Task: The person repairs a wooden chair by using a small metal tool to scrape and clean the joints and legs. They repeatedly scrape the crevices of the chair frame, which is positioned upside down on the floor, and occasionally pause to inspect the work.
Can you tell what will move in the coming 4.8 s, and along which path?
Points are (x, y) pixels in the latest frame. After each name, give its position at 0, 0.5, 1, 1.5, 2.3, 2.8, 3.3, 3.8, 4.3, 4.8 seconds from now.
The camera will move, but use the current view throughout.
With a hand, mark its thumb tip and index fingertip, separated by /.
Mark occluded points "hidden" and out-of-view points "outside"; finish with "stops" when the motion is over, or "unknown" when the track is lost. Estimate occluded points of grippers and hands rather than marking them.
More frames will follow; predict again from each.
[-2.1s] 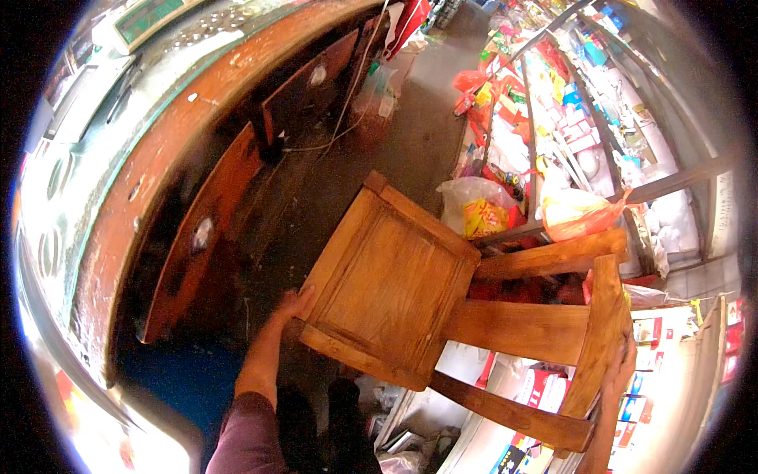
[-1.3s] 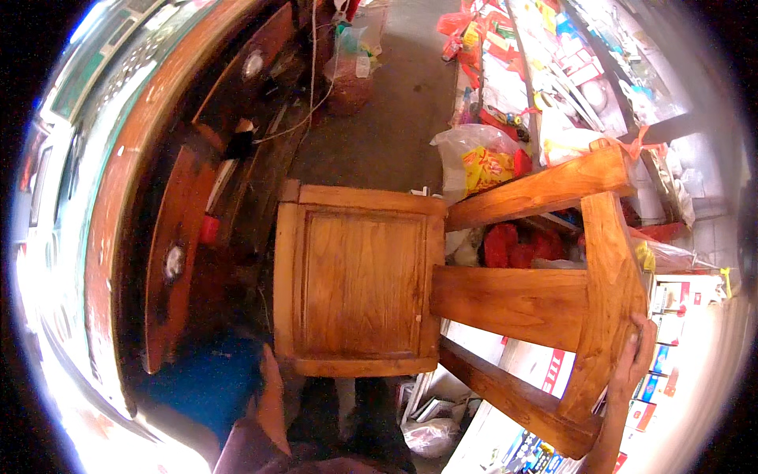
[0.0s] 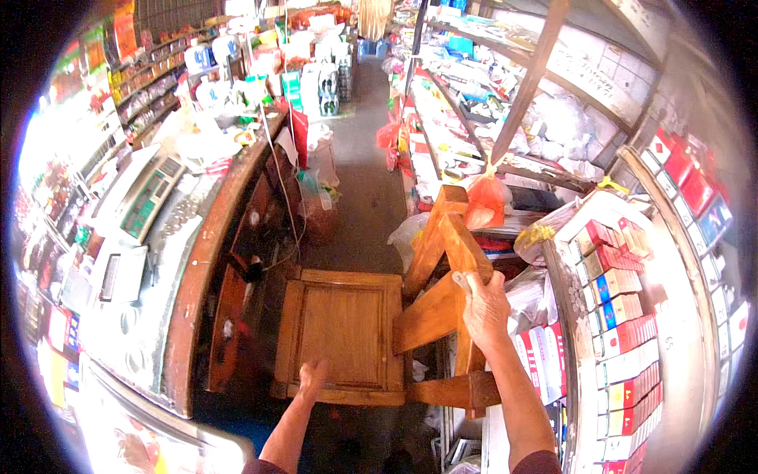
wooden chair: (391, 326) (360, 330) stops
small flat metal tool: hidden (489, 366) (421, 410) (417, 400) hidden hidden hidden hidden hidden hidden
left hand: (326, 364)/(322, 363) (479, 340)/(489, 308) (483, 393)/(473, 377) (469, 386)/(463, 385) (411, 359)/(411, 351) (401, 354)/(400, 343) (396, 354)/(394, 340) (389, 356)/(386, 340) (384, 357)/(380, 338) (378, 360)/(372, 338)
right hand: (469, 295)/(468, 280) (482, 373)/(477, 368) (422, 415)/(417, 419) (416, 406)/(413, 401) (442, 414)/(443, 414) (440, 406)/(444, 402) (440, 398)/(444, 393) (440, 363)/(441, 363) (439, 338)/(439, 339) (444, 347)/(445, 346)

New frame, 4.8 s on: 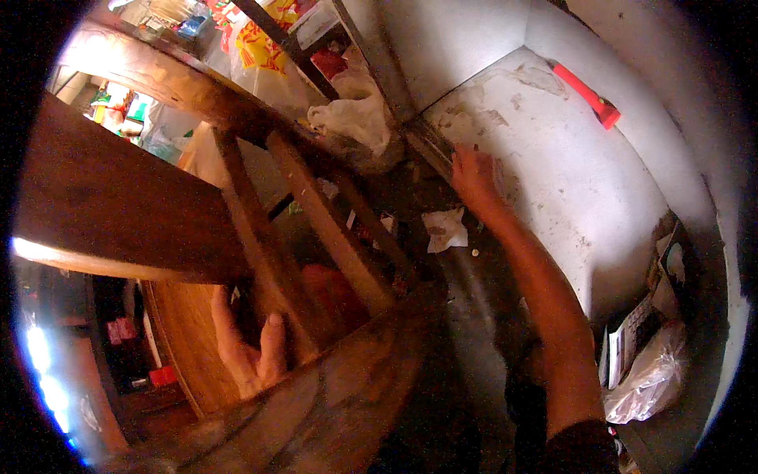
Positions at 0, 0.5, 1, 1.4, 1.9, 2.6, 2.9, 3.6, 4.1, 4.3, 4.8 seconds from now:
small flat metal tool: hidden hidden hidden hidden hidden hidden hidden (498, 408) outside hidden hidden
small round coin: hidden hidden hidden hidden hidden hidden hidden (466, 420) outside hidden hidden
right hand: (454, 159)/(456, 156) (432, 141)/(435, 143) (453, 143)/(454, 138) (430, 126)/(428, 125) (425, 127)/(422, 116) (418, 130)/(418, 127) (433, 123)/(440, 119) (470, 417)/(468, 419) outside unknown

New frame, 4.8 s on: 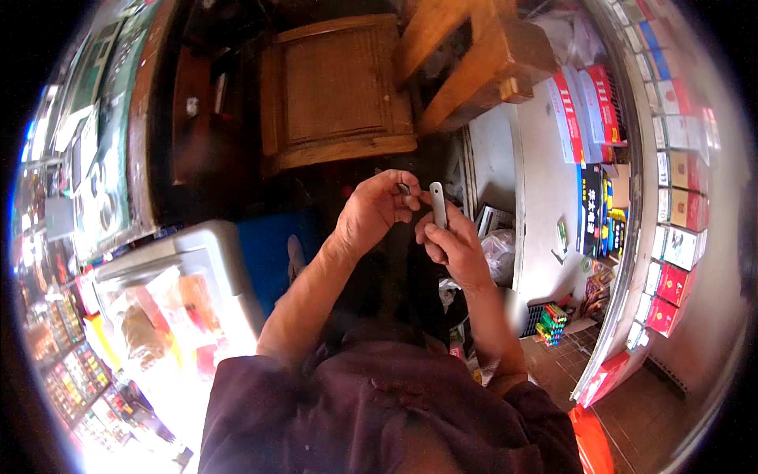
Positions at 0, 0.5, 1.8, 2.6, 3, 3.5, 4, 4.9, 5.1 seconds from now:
small flat metal tool: (438, 207) (443, 213) (630, 71) (494, 204) (403, 278) (433, 270) (413, 305) (400, 291) (399, 289)
left hand: (387, 169)/(412, 180) (334, 175)/(401, 173) (341, 207)/(361, 212) (395, 249)/(400, 246) (399, 266)/(404, 249) (406, 280)/(406, 286) (403, 293)/(388, 296) unknown
right hand: (432, 225)/(422, 198) (444, 221)/(428, 230) (620, 73)/(631, 71) (389, 273)/(397, 262) (403, 282)/(400, 274) (424, 278)/(426, 270) (417, 318)/(410, 318) (408, 307)/(412, 309) (408, 306)/(412, 307)

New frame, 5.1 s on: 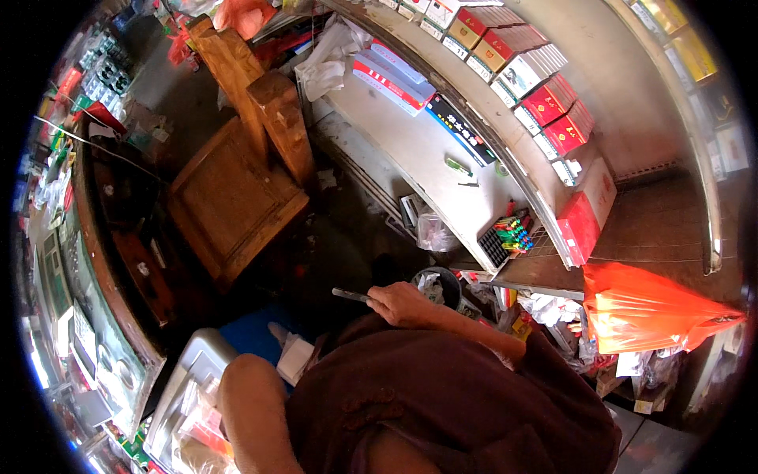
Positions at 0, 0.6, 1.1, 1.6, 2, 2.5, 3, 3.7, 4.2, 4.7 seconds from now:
small flat metal tool: (352, 296) (394, 240) (452, 194) hidden hidden hidden hidden hidden hidden hidden
right hand: (366, 303)/(374, 304) (400, 254)/(404, 257) (447, 201)/(449, 204) (368, 229)/(375, 227) (320, 251)/(323, 244) (337, 247)/(336, 241) (358, 246)/(361, 245) (362, 208)/(361, 213) (358, 179)/(361, 183) (355, 160)/(358, 164)

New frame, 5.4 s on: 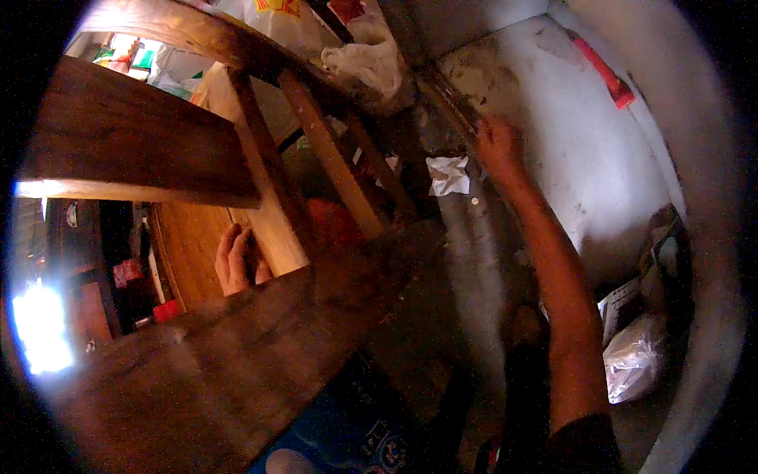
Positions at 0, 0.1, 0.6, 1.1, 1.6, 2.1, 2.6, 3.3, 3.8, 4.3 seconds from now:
small flat metal tool: hidden hidden hidden (440, 83) hidden hidden hidden hidden (446, 92) (456, 84)
left hand: (256, 258)/(244, 228) (258, 260)/(244, 229) (261, 266)/(246, 234) (260, 273)/(242, 236) (257, 276)/(240, 240) stops
right hand: (476, 123)/(480, 123) (478, 144)/(482, 147) (474, 132)/(479, 134) (440, 89)/(449, 96) (442, 88)/(451, 95) (436, 91)/(442, 93) (447, 93)/(453, 93) (452, 84)/(459, 84) (450, 91)/(457, 94) (453, 77)/(461, 80)

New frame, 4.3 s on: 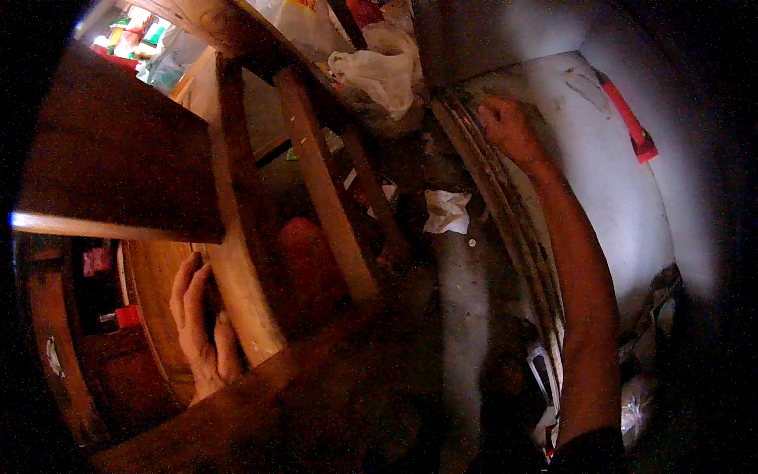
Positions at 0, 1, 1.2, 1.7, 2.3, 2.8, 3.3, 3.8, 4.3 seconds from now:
left hand: (217, 314)/(202, 267) (220, 313)/(208, 266) (219, 314)/(207, 266) (228, 315)/(212, 268) (225, 315)/(210, 270) (231, 321)/(216, 278) (232, 318)/(221, 273) stops
right hand: (475, 106)/(482, 111) (468, 114)/(472, 114) (474, 111)/(477, 113) (493, 143)/(499, 148) (474, 153)/(479, 154) (449, 121)/(453, 123) (468, 143)/(470, 144) (461, 145)/(465, 143) (456, 119)/(461, 120)

